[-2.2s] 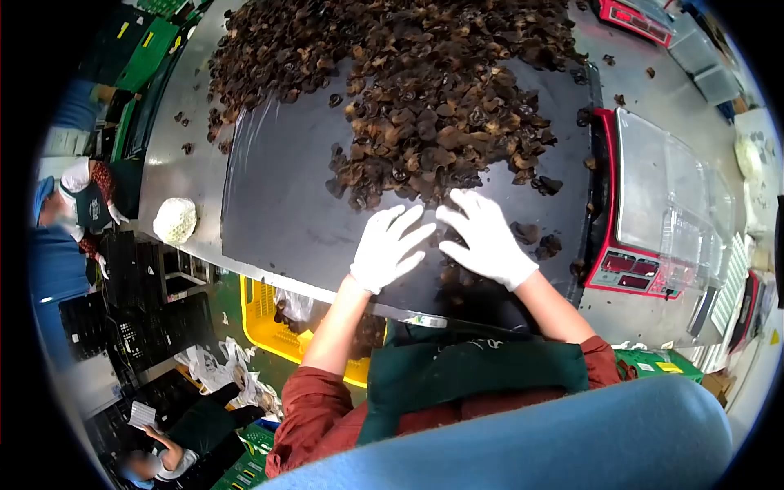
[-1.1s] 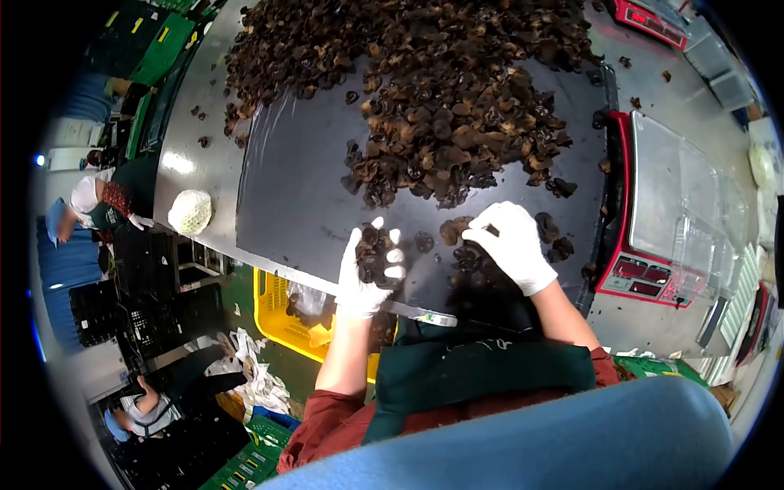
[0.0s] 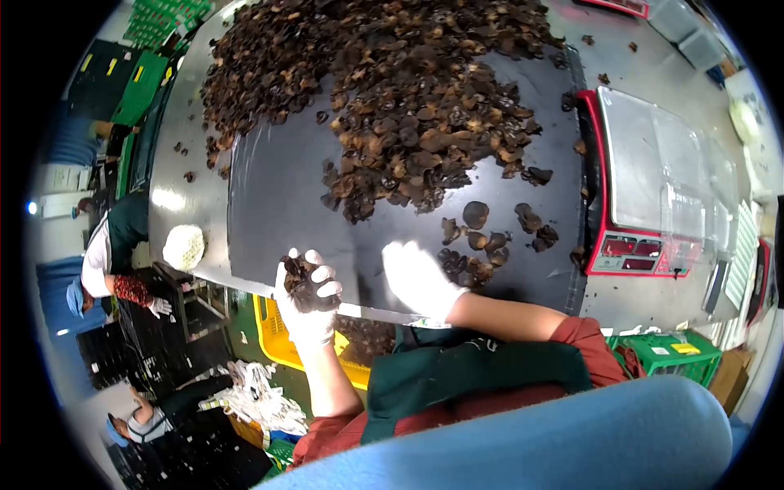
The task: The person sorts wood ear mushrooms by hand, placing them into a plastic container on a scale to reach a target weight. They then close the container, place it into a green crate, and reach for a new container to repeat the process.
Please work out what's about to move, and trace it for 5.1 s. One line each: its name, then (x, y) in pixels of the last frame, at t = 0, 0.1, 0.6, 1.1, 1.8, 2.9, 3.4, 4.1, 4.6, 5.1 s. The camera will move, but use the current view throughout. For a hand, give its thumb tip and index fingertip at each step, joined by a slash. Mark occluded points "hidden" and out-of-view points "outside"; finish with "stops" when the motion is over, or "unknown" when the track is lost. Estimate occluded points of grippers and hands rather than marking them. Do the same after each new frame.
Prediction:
handful of wood ear mushrooms: (306, 284) (317, 276) (442, 265) (709, 223) (686, 222) stops
handful of wood ear mushrooms: hidden hidden hidden hidden (483, 268) (483, 268) (483, 268) (490, 278) (508, 258) (448, 236)
left hand: (282, 264)/(291, 252) (293, 256)/(303, 244) (451, 269)/(447, 242) (440, 234)/(438, 210) (451, 200)/(462, 185) (407, 253)/(406, 260) (435, 251)/(434, 248) (394, 263)/(380, 229) (462, 319)/(464, 299) (461, 317)/(462, 308)
right hand: (401, 279)/(398, 265) (387, 334)/(376, 327) (444, 227)/(420, 233) (701, 219)/(713, 200) (574, 236)/(577, 217) (503, 232)/(498, 227) (527, 241)/(518, 230) (476, 287)/(479, 276) (505, 257)/(496, 251) (447, 245)/(441, 227)

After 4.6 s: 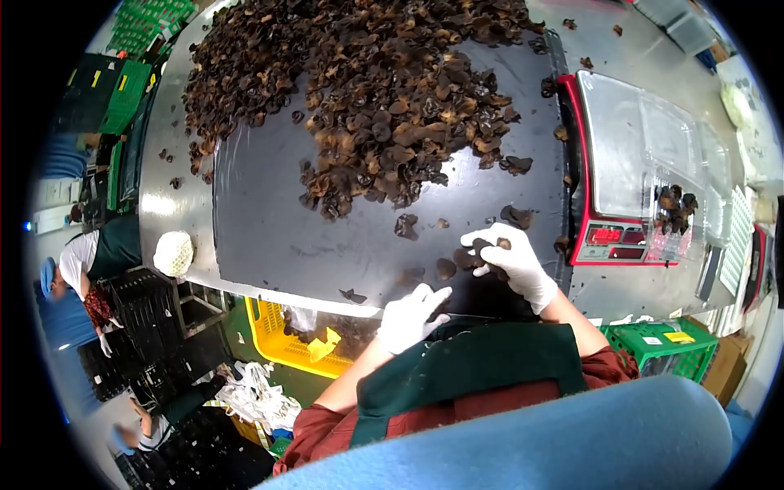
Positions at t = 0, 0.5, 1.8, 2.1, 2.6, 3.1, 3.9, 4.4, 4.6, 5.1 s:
clear plastic clamshell container: (674, 197) (674, 197) (674, 197) (679, 198) (664, 164) stops
handful of wood ear mushrooms: (483, 252) (421, 231) (646, 235) (688, 212) (690, 177) hidden hidden hidden hidden hidden
handful of wood ear mushrooms: hidden hidden hidden hidden (405, 267) (397, 252) (407, 254) (522, 250) (683, 212) (682, 180)
left hand: (443, 314)/(444, 293) (442, 312)/(443, 302) (446, 260)/(431, 217) (408, 268)/(408, 247) (407, 269)/(406, 258) (410, 252)/(402, 234) (397, 253)/(404, 236) (457, 260)/(452, 235) (410, 216)/(408, 198) (456, 239)/(459, 216)
right hand: (482, 251)/(473, 244) (423, 240)/(417, 222) (622, 214)/(628, 203) (671, 203)/(685, 191) (673, 171)/(691, 161) (503, 260)/(504, 246) (468, 257)/(464, 254) (534, 235)/(517, 230) (665, 208)/(677, 191) (543, 180)/(548, 155)

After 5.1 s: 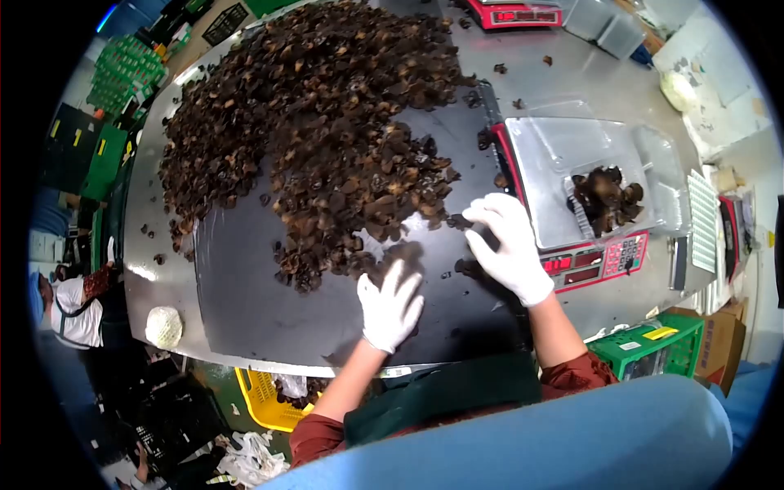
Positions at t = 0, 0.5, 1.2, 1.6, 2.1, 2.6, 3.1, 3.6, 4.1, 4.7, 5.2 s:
handful of wood ear mushrooms: hidden hidden hidden hidden (429, 267) (397, 257) (399, 239) (397, 237) (420, 281) (394, 302) (449, 278)
left hand: (416, 297)/(414, 276) (344, 320)/(338, 308) (360, 308)/(355, 295) (349, 291)/(346, 278) (363, 250)/(360, 247) (343, 292)/(339, 283) (360, 308)/(355, 295) (333, 313)/(330, 286) (337, 296)/(334, 267) (403, 309)/(367, 269) (317, 309)/(289, 289)
right hand: (477, 234)/(476, 213) (429, 279)/(421, 279) (408, 256)/(412, 253) (415, 277)/(416, 261) (420, 272)/(417, 261) (392, 261)/(387, 253) (386, 243)/(384, 236) (389, 238)/(384, 227) (412, 266)/(396, 265) (399, 291)/(383, 288) (467, 252)/(445, 247)

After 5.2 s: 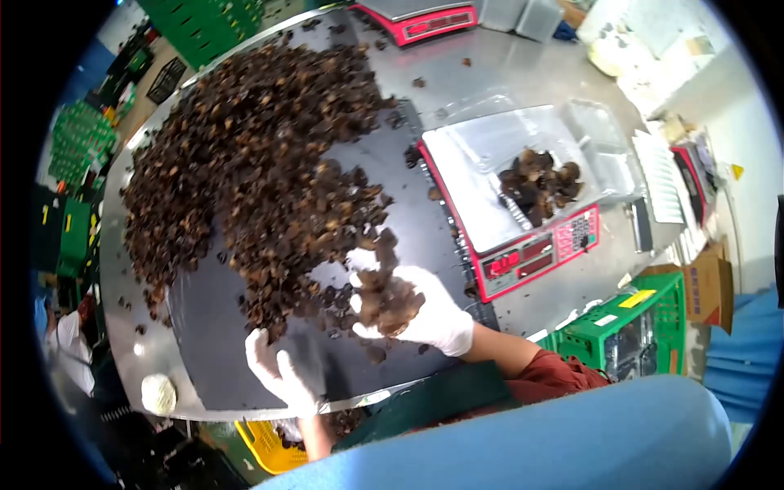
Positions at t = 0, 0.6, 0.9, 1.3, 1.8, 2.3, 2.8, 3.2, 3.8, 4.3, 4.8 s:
handful of wood ear mushrooms: (390, 301) (542, 179) (540, 180) (540, 180) (540, 180) (540, 180) (540, 180) (540, 180) (540, 180) (540, 180) hidden
handful of wood ear mushrooms: hidden hidden (382, 244) (382, 244) (382, 244) (382, 244) (382, 244) (385, 244) (406, 275) (427, 291) (551, 178)
left hand: (281, 352)/(254, 338) (251, 407)/(232, 411) (287, 345)/(276, 330) (318, 327)/(311, 316) (242, 363)/(228, 353) (346, 358)/(340, 344) (375, 356)/(365, 345) (354, 356)/(352, 345) (353, 331)/(347, 316) (420, 345)/(381, 298) (376, 313)/(351, 281)
right hand: (395, 275)/(372, 275) (541, 185)/(551, 150) (439, 260)/(427, 240) (337, 303)/(326, 297) (331, 423)/(308, 414) (374, 315)/(367, 310) (386, 313)/(387, 301) (399, 241)/(391, 235) (405, 264)/(386, 261) (424, 300)/(419, 283) (547, 193)/(562, 155)

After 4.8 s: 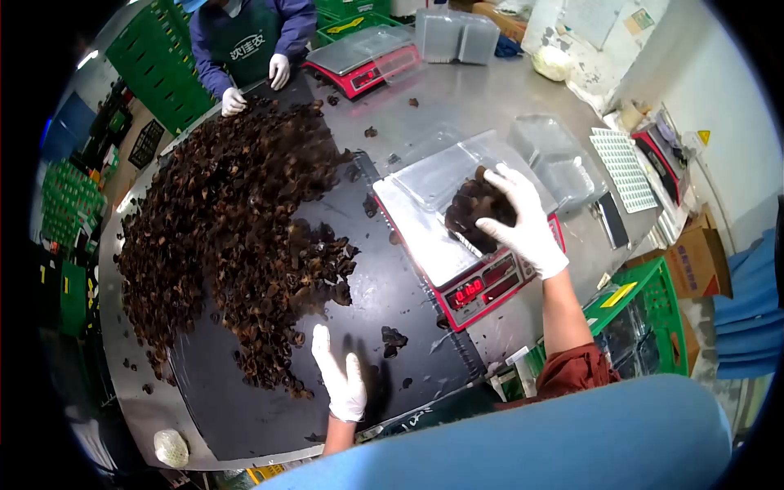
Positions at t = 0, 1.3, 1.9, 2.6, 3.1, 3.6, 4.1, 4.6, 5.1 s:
clear plastic clamshell container: (475, 200) (476, 204) (477, 202) (460, 212) (467, 213) (465, 212) (468, 225) (457, 259) (482, 337)
left hand: (350, 354)/(324, 328) (479, 246)/(460, 188) (481, 248)/(458, 185) (433, 264)/(403, 222) (450, 241)/(434, 202) (446, 246)/(425, 208) (435, 264)/(421, 248) (415, 304)/(407, 291) (452, 332)/(456, 309)
right hand: (486, 220)/(495, 180) (500, 212)/(493, 198) (510, 190)/(506, 182) (483, 186)/(477, 169) (509, 177)/(504, 165) (493, 153)/(494, 142) (520, 226)/(522, 214) (511, 288)/(515, 281) (540, 327)/(541, 304)

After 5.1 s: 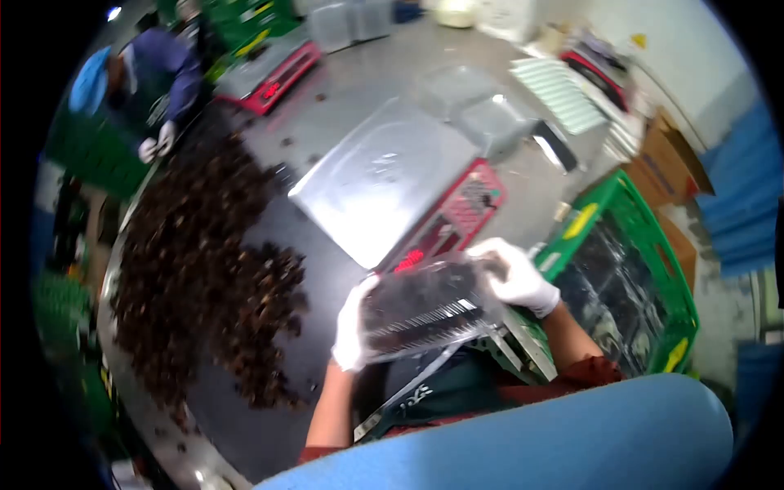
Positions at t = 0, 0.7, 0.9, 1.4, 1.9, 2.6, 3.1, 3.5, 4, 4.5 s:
clear plastic clamshell container: (429, 306) (642, 375) (625, 383) (632, 374) hidden hidden hidden hidden hidden hidden
clear plastic clamshell container: (475, 110) (475, 110) (475, 110) (475, 110) (478, 110) (443, 93) (397, 170) stops
left hand: (394, 310)/(389, 287) (481, 332)/(488, 309) (489, 333)/(495, 314) (474, 340)/(480, 323) (375, 357)/(371, 336) (345, 376)/(337, 358) (255, 382)/(244, 380) (278, 379)/(255, 371) (292, 395)/(267, 386) (330, 431)/(305, 423)
right hand: (483, 281)/(475, 258) (667, 379)/(656, 375) (634, 398)/(631, 407) (619, 371)/(632, 364) (506, 140)/(508, 141) (442, 128)/(453, 125) (359, 292)/(339, 274) (278, 321)/(254, 295) (305, 341)/(281, 324) (341, 362)/(313, 347)

